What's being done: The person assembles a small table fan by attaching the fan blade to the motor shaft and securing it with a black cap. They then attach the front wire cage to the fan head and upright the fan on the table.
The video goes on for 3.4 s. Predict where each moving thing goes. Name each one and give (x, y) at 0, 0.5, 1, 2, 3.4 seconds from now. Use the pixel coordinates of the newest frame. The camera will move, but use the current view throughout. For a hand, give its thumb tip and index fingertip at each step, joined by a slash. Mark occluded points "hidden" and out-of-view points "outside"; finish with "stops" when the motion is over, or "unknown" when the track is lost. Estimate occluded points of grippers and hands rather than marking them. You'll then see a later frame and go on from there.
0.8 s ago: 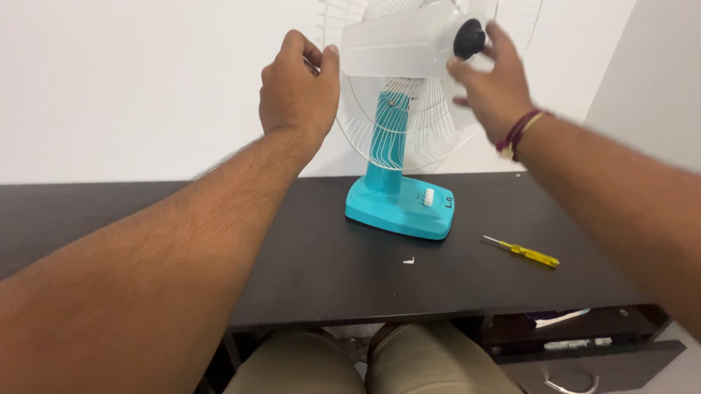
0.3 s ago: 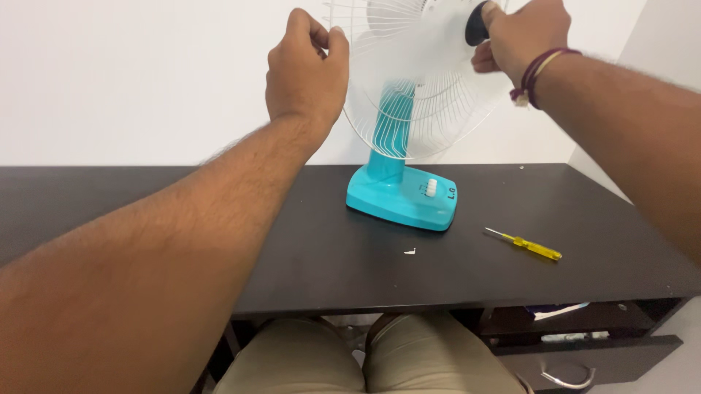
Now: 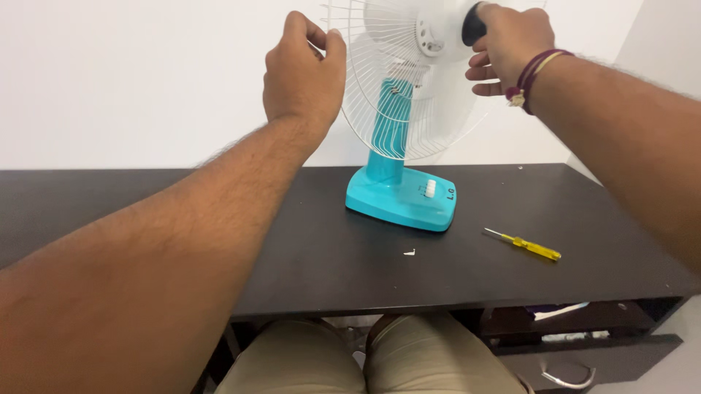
left hand: (336, 37)/(322, 50) (320, 37)/(316, 58) (324, 43)/(321, 62) (318, 78)/(318, 93) (252, 114)/(301, 79)
right hand: (489, 7)/(483, 47) (475, 39)/(493, 26) (479, 32)/(473, 57) (457, 111)/(454, 120) (537, 96)/(479, 80)

